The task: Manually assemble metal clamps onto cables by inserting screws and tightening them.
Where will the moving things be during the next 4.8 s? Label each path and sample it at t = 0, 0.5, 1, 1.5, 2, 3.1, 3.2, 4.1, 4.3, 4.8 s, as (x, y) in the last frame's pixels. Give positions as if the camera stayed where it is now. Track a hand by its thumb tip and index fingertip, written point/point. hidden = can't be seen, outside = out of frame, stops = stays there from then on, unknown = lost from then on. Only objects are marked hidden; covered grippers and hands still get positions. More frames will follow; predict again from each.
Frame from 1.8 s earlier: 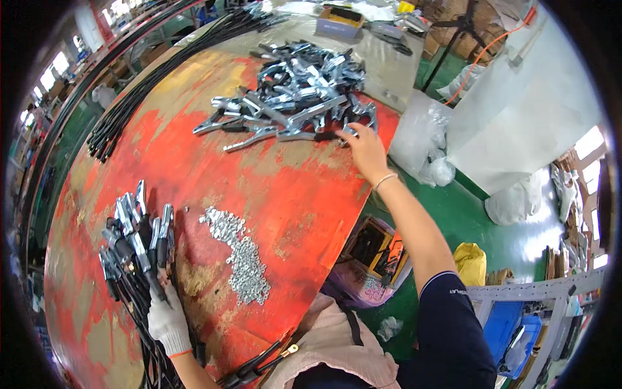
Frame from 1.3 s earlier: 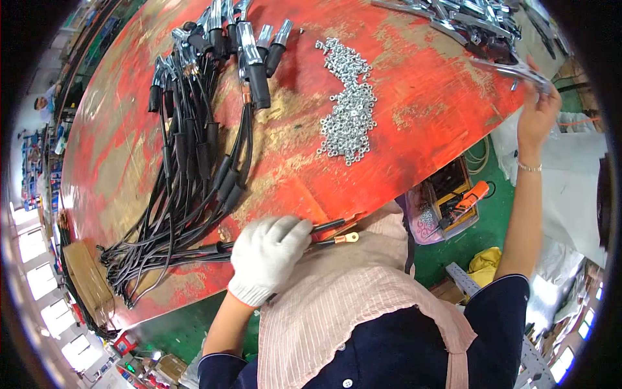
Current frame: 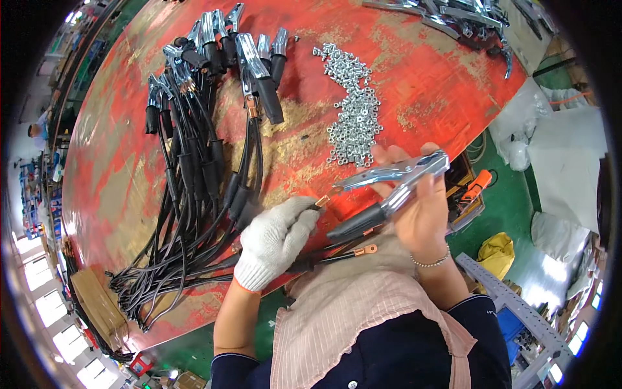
metal clamp with black grip: (403, 185) (383, 206) (384, 202) (354, 186) (309, 171) (321, 171) (323, 171) (383, 213) (390, 213) (305, 169)
black cable with copper lug: (238, 258) (237, 259) (237, 256) (238, 266) (231, 267) (233, 266) (232, 266) (236, 269) (235, 268) (238, 274)
left hand: (311, 217)/(313, 211) (329, 219)/(315, 224) (329, 216)/(315, 223) (314, 206)/(324, 202) (292, 192)/(306, 188) (296, 192)/(311, 190) (297, 193)/(311, 191) (326, 233)/(333, 217) (325, 230)/(329, 199) (298, 196)/(309, 185)
right hand: (431, 176)/(424, 140) (404, 209)/(397, 164) (399, 203)/(397, 161) (389, 163)/(393, 127) (377, 148)/(374, 137) (366, 94)/(372, 90) (366, 92)/(371, 88) (343, 206)/(342, 209) (359, 203)/(348, 209) (351, 172)/(348, 165)

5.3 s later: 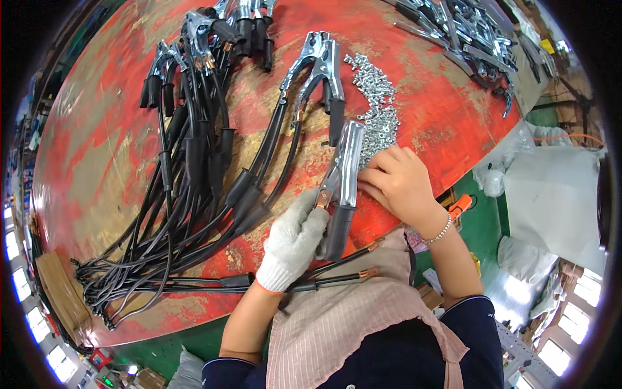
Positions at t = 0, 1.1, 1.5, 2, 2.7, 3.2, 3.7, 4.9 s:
metal clamp with black grip: (345, 180) (355, 179) (357, 182) (357, 185) (345, 187) (285, 85) stops
metal clamp with black grip: (505, 94) (505, 94) (505, 94) (505, 94) (505, 94) (505, 94) (499, 86) (417, 215)
black cable with copper lug: (237, 281) (237, 282) (238, 282) (238, 282) (236, 279) (228, 201) (237, 189) (237, 189)
black cable with copper lug: (311, 274) (311, 274) (311, 274) (311, 274) (311, 274) (311, 274) (311, 274) (270, 270)
left hand: (321, 209)/(326, 199) (326, 213)/(326, 195) (323, 214)/(325, 192) (323, 216)/(324, 194) (312, 217)/(310, 199) (251, 125)/(238, 111) (292, 243)/(297, 220) (356, 233)/(340, 227)
right hand: (364, 185)/(365, 179) (327, 207)/(335, 195) (328, 209)/(335, 196) (343, 218)/(339, 204) (348, 223)/(353, 212) (494, 126)/(502, 119) (488, 88)/(495, 84) (382, 280)/(424, 193)

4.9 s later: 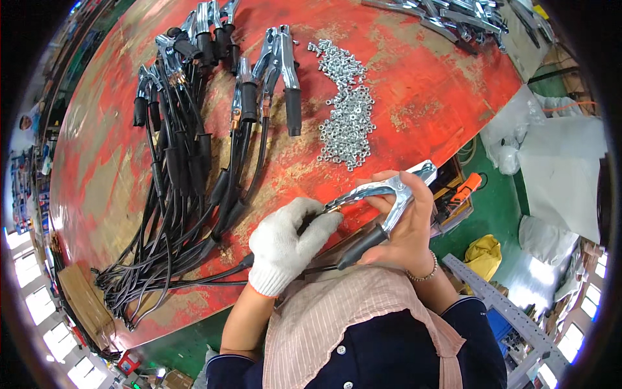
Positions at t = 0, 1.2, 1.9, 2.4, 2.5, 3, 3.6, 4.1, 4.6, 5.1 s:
metal clamp with black grip: (394, 197) (368, 184) (364, 184) (392, 221) (391, 222) (355, 189) (311, 170) (340, 168) stops
black cable with copper lug: (248, 262) (237, 273) (230, 273) (238, 288) (239, 288) (242, 286) (232, 283) stops
left hand: (334, 221)/(319, 216) (318, 199)/(323, 187) (315, 206)/(321, 196) (329, 234)/(338, 227) (329, 236)/(338, 226) (316, 216)/(317, 192) (298, 199)/(307, 184) (311, 201)/(316, 182) stops
right hand: (359, 270)/(399, 172) (401, 198)/(408, 116) (361, 156)/(356, 139) (351, 209)/(347, 168) (354, 209)/(345, 168) (375, 184)/(371, 169) (358, 181)/(361, 174) (334, 197)/(334, 188) (319, 196)/(321, 182) (321, 198)/(323, 181)

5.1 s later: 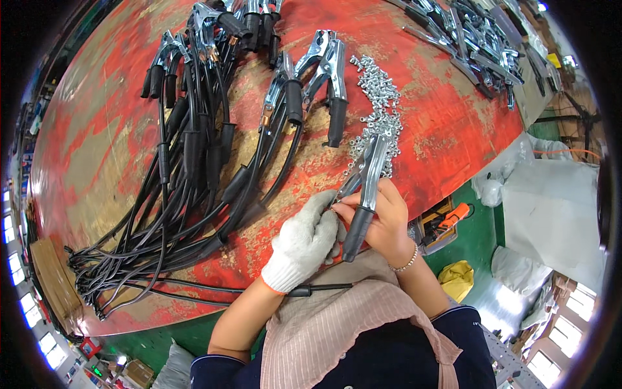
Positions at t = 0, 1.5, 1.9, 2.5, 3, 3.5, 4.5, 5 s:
metal clamp with black grip: (368, 187) (257, 81) (274, 81) stops
metal clamp with black grip: hidden (507, 92) (515, 107) (473, 188) (451, 202) (434, 224) (427, 240) (398, 225)
black cable with copper lug: (243, 291) (226, 189) (247, 241) stops
black cable with copper lug: (299, 291) hidden hidden (291, 281) (285, 267) (288, 267) (276, 271) (273, 270)
left hand: (332, 215)/(332, 196) (238, 141)/(228, 111) (297, 289)/(311, 269) (283, 288)/(290, 273) (335, 246)/(334, 234) (349, 237)/(345, 234) (359, 247)/(352, 240) (354, 233)/(357, 225)
right hand: (340, 212)/(346, 196) (496, 106)/(520, 104) (510, 105)/(511, 107) (484, 201)/(475, 184) (468, 225)/(455, 195) (450, 225)/(438, 195) (424, 255)/(418, 210) (444, 165)/(406, 150)

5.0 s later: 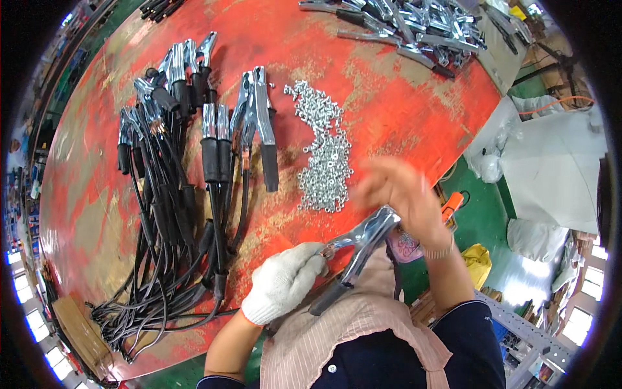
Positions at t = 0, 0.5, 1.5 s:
black cable with copper lug: (243, 308) (237, 306) (234, 323)
right hand: (387, 181)/(352, 171) (335, 119)/(336, 116) (331, 249)/(330, 249)

